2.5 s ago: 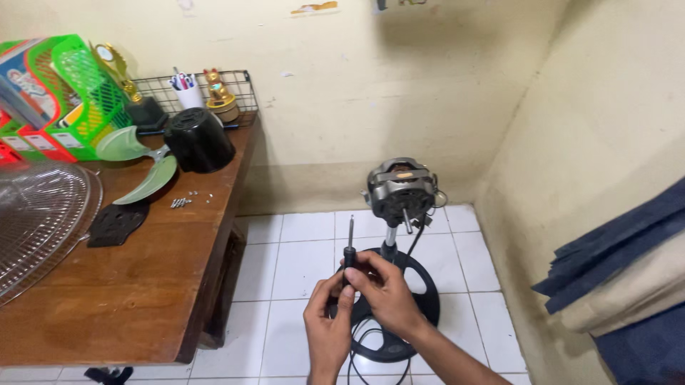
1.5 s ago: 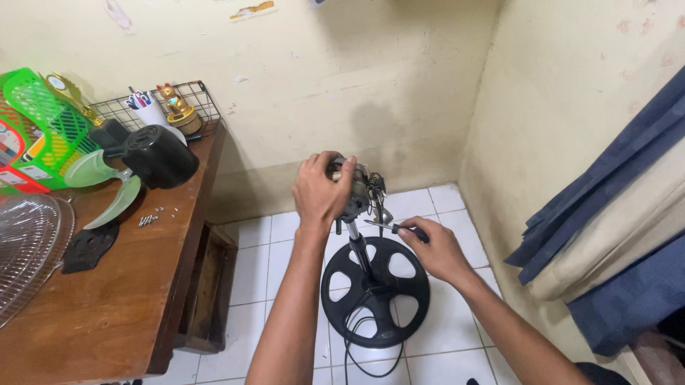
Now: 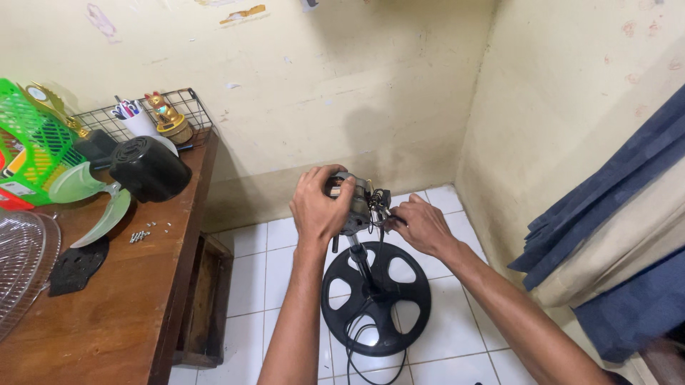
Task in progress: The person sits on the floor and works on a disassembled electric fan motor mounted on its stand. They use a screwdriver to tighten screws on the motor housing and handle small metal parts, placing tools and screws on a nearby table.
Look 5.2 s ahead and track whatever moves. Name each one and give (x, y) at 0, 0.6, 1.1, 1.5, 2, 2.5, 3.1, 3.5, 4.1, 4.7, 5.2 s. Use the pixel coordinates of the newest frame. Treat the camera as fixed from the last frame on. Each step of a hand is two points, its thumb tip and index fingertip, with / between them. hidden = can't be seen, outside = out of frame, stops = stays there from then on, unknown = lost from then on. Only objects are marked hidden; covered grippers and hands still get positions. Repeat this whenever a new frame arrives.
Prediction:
black-handled screwdriver: (394, 218) (389, 228) (384, 227) (381, 234) stops
fan motor on black stand: (349, 203) (338, 205) stops
left hand: (350, 179)/(341, 172) (286, 208)/(288, 183) (347, 225)/(344, 222) (343, 226)/(342, 223) (341, 230)/(345, 224) (345, 230)/(344, 223) (346, 228)/(348, 223) (346, 225)/(345, 223) stops
right hand: (387, 226)/(394, 222) (384, 236)/(391, 230) (386, 237)/(388, 224) (381, 237)/(386, 238) (378, 249)/(386, 238) (384, 245)/(389, 232) (376, 239)/(390, 241) (383, 244)/(390, 234) (382, 242)/(390, 229) (378, 252)/(387, 240) (378, 245)/(387, 240)

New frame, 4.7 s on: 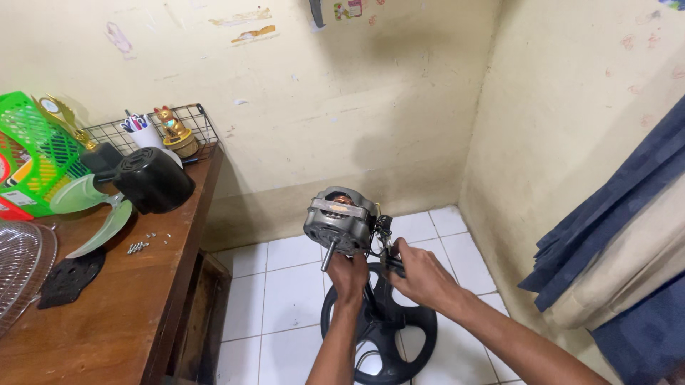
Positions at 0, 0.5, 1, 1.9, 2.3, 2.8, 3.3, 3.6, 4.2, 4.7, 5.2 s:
right hand: (389, 270)/(398, 257) (389, 263)/(398, 257) (391, 264)/(400, 255) (389, 260)/(400, 263) (395, 269)/(402, 258) (385, 260)/(394, 265) (383, 259)/(394, 260) (384, 260)/(395, 252) (383, 269)/(396, 258) (386, 258)/(395, 275) (388, 255)/(394, 259)

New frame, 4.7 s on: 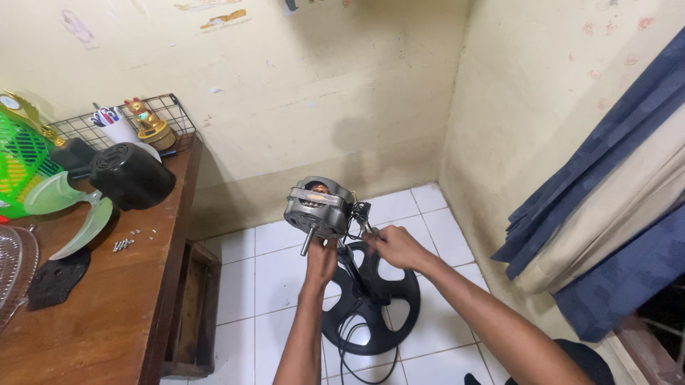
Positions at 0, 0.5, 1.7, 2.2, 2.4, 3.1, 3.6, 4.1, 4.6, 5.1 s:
right hand: (365, 239)/(374, 254) (367, 236)/(373, 239) (370, 250)/(373, 236) (368, 253)/(374, 241) (368, 253)/(373, 241) (364, 253)/(372, 240) (364, 247)/(375, 245) (368, 248)/(374, 237) (366, 248)/(372, 236) (369, 239)/(370, 238)

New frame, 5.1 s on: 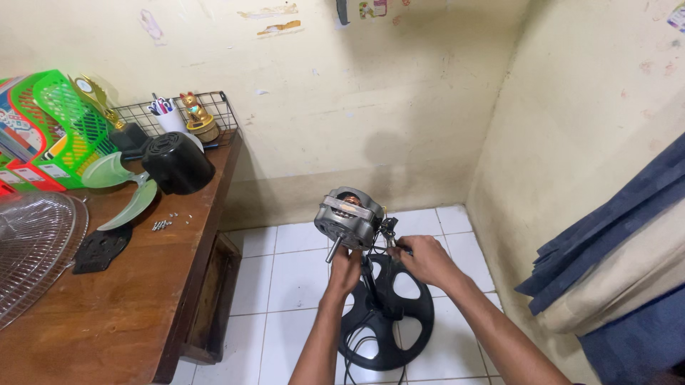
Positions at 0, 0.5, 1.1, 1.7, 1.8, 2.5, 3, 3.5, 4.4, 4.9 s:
right hand: (396, 252)/(397, 251) (394, 255)/(401, 255) (390, 252)/(399, 249) (389, 255)/(400, 253) (391, 254)/(401, 258) (389, 252)/(399, 254) (393, 258)/(405, 251) stops

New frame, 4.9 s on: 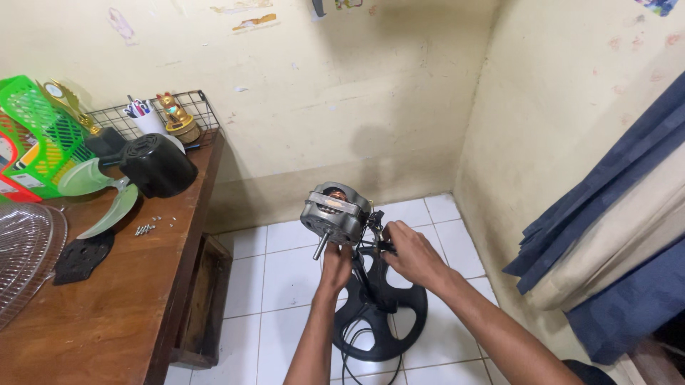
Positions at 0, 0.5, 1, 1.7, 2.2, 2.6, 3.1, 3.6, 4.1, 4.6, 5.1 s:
black-handled screwdriver: (385, 246) (383, 245) (384, 240) (382, 244) (381, 245) (383, 244) (380, 248) (389, 265) (400, 303) (383, 319) (386, 307)
left hand: (347, 240)/(351, 235) (348, 243)/(353, 240) (348, 242)/(353, 237) (346, 242)/(350, 233) (347, 242)/(351, 237) (348, 244)/(352, 241) (345, 244)/(349, 235) (346, 236)/(346, 229) (347, 264)/(341, 245) (381, 336)/(375, 309) (379, 337)/(371, 324)
right hand: (383, 252)/(389, 238) (380, 246)/(382, 248) (376, 245)/(386, 243) (374, 250)/(386, 250) (380, 255)/(388, 250) (376, 252)/(387, 253) (376, 250)/(384, 259) (383, 260)/(383, 276) (403, 303)/(386, 299) (391, 322)/(379, 312) (396, 309)/(383, 298)

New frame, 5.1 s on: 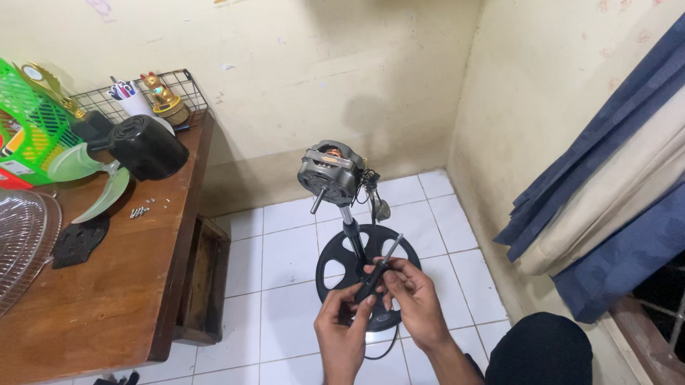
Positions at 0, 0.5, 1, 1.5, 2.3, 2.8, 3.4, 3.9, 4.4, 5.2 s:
black-handled screwdriver: (378, 272) (360, 277) (309, 276) (215, 256) (145, 254) (145, 253) (141, 253) stops
small silver screw: hidden hidden hidden hidden hidden hidden hidden hidden (140, 215) (113, 222)
left hand: (372, 299)/(365, 287) (337, 295)/(329, 277) (285, 276)/(268, 254) (210, 260)/(195, 245) (145, 252)/(135, 246) (147, 253)/(135, 250) (142, 244)/(126, 245) (125, 214)/(128, 203) (139, 216)/(143, 203) (116, 228)/(108, 218)
right hand: (388, 272)/(376, 263) (385, 267)/(372, 266) (335, 292)/(332, 285) (230, 282)/(234, 274) (164, 267)/(165, 247) (163, 266)/(165, 247) (164, 265)/(167, 243) (159, 264)/(165, 247) (158, 266)/(164, 246) (168, 269)/(168, 250)

